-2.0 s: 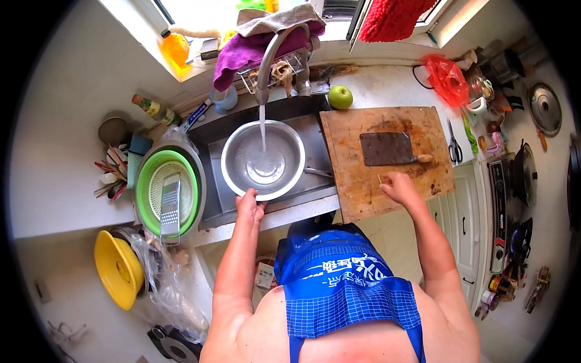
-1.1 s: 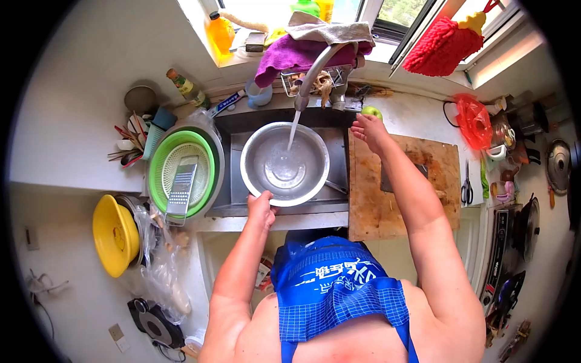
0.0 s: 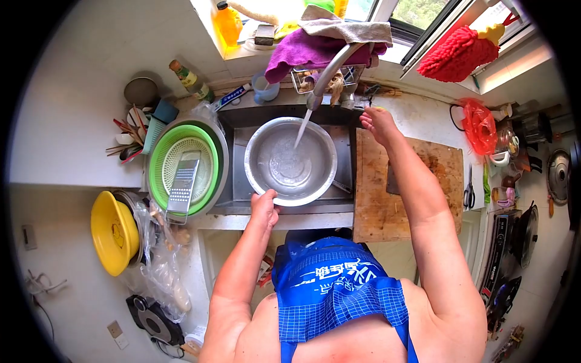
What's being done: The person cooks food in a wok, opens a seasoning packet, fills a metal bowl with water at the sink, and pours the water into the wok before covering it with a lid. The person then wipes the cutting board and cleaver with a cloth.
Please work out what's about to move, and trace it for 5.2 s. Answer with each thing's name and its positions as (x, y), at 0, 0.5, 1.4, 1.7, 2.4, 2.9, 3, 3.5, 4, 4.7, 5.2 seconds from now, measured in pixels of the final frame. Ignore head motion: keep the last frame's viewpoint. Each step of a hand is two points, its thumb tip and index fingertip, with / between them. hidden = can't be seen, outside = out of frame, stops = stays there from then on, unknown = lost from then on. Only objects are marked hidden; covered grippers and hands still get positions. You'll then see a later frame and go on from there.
stainless steel bowl: (290, 162) (289, 160) (290, 161) (290, 161) (307, 167) (389, 204) (418, 222) (469, 260) (483, 257) (491, 273) (495, 274)
metal spatula with wooden handle: hidden hidden hidden hidden hidden hidden (496, 319) (496, 319) (503, 320) (508, 319) (509, 314)
left hand: (276, 193)/(271, 186) (274, 191)/(269, 185) (275, 192)/(270, 185) (274, 192)/(269, 185) (285, 202)/(281, 191) (358, 231)/(360, 212) (392, 246)/(396, 229) (458, 265)/(460, 257) (476, 258)/(479, 251) (485, 282)/(487, 273) (487, 286)/(488, 281)
right hand: (365, 106)/(363, 109) (365, 104)/(364, 109) (365, 103)/(363, 109) (365, 102)/(363, 109) (384, 132)/(384, 121) (431, 300)/(435, 294) (434, 312)/(438, 308) (482, 341)/(490, 341) (499, 333)/(502, 328) (507, 331)/(508, 331) (507, 330)/(509, 326)

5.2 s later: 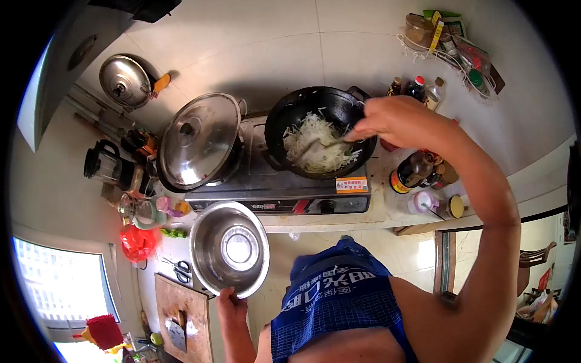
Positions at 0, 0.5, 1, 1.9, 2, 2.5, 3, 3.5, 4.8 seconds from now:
stainless steel bowl: (230, 250) (215, 241) (220, 240) (208, 215) (207, 201) (243, 130) (270, 117) (275, 116) (270, 106)
metal spatula with wooden handle: (334, 143) (343, 143) (351, 145) (377, 151) (381, 147) (359, 142) (377, 142) (379, 146) (380, 148)
left hand: (231, 290)/(229, 281) (212, 280)/(210, 275) (212, 280)/(211, 272) (183, 262)/(181, 261) (177, 245)/(178, 241) (200, 174)/(201, 169) (229, 132)/(232, 131) (236, 126)/(238, 127) (235, 118)/(238, 112)
right hand: (380, 134)/(365, 134) (380, 149)/(364, 144) (389, 151)/(372, 146) (428, 159)/(412, 151) (431, 161)/(421, 144) (389, 154)/(375, 150) (411, 155)/(404, 148) (411, 158)/(404, 154) (409, 163)/(404, 158)

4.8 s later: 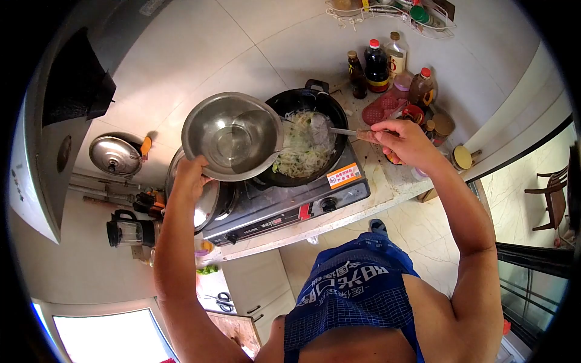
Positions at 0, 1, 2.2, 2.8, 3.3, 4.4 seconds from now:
stainless steel bowl: (232, 136) (228, 126) (207, 132) (204, 222) (223, 265) (232, 271)
metal spatula with wooden handle: (349, 132) (347, 135) (345, 99) (333, 104) (280, 143) (288, 143)
left hand: (205, 159)/(208, 152) (203, 149)/(198, 143) (196, 174)/(187, 164) (218, 266)/(217, 258) (241, 299)/(237, 292) (241, 303)/(237, 295)
right hand: (379, 137)/(375, 133) (378, 141)/(373, 135) (390, 121)/(379, 105) (373, 114)/(365, 100) (320, 136)/(301, 130) (319, 136)/(305, 125)

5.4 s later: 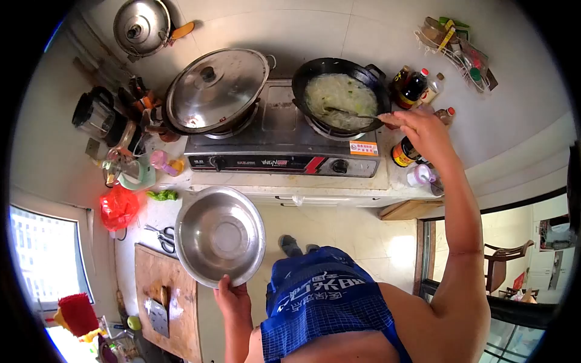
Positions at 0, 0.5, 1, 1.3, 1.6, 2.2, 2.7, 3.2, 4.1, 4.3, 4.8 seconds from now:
stainless steel bowl: (221, 237) (216, 280) (203, 296) (191, 311) (181, 320) (183, 333) outside outside stops
metal spatula with wooden handle: (365, 116) (380, 108) (384, 110) (376, 125) (292, 151) (175, 342) outside outside outside stops
left hand: (226, 278)/(217, 266) (234, 318)/(226, 309) (219, 331)/(212, 325) (206, 343)/(197, 333) (195, 348)/(189, 340) (200, 355)/(196, 351) outside outside outside outside outside
right hand: (405, 129)/(401, 115) (402, 122)/(401, 109) (410, 139)/(413, 122) (404, 151)/(409, 132) (349, 197)/(349, 172) (195, 331)/(196, 326) (188, 361)/(185, 355) outside outside outside outside

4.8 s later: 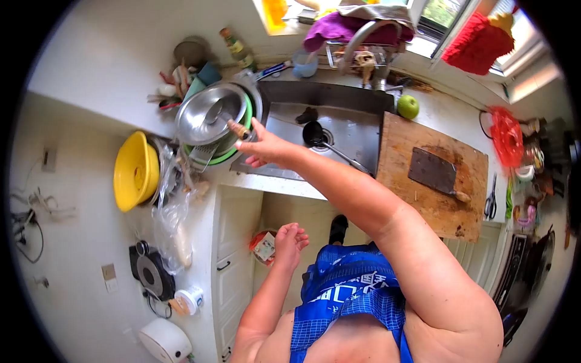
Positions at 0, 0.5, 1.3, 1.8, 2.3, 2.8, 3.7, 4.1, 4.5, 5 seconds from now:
black-handled scissors: (491, 201) (491, 201) (491, 201) (490, 205) (552, 216) (555, 206) (551, 199) (551, 199) (551, 199) hidden
left hand: (293, 226)/(295, 226) (359, 204)/(359, 204) (437, 238)/(434, 236) (458, 216)/(456, 216) (479, 209)/(477, 208) (476, 228)/(474, 227) (477, 226)/(475, 225) (480, 230)/(478, 229) (483, 224)/(482, 223) (487, 224)/(486, 224)
right hand: (236, 147)/(256, 122) (411, 235)/(408, 223) (478, 250)/(487, 239) (487, 220)/(485, 216) (555, 224)/(555, 225) (560, 203)/(558, 207) unknown

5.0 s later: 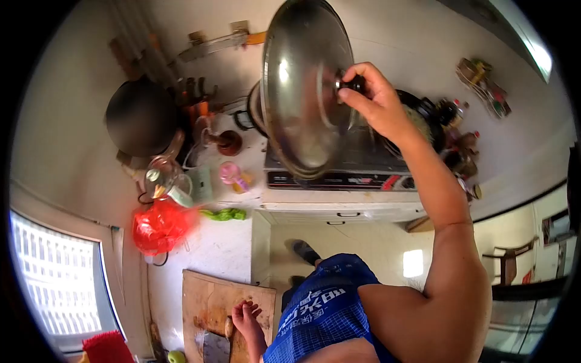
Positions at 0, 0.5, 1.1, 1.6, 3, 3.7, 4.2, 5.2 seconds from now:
smaller steel lid with black knob: (309, 88) (438, 97) (410, 120) stops
grey-beige cloth: hidden hidden hidden hidden outside outside (308, 317) (424, 112)
left hand: (244, 306)/(245, 304) (271, 304)/(272, 301) (311, 307)/(310, 305) (303, 322)/(301, 319) outside outside (347, 311)/(351, 310) (373, 254)/(371, 245)
right hand: (345, 90)/(347, 79) (450, 86)/(454, 85) (412, 109)/(416, 107) (414, 108)/(421, 94) (328, 276)/(321, 272) (323, 310)/(316, 303) (325, 293)/(318, 303) (425, 105)/(423, 109)

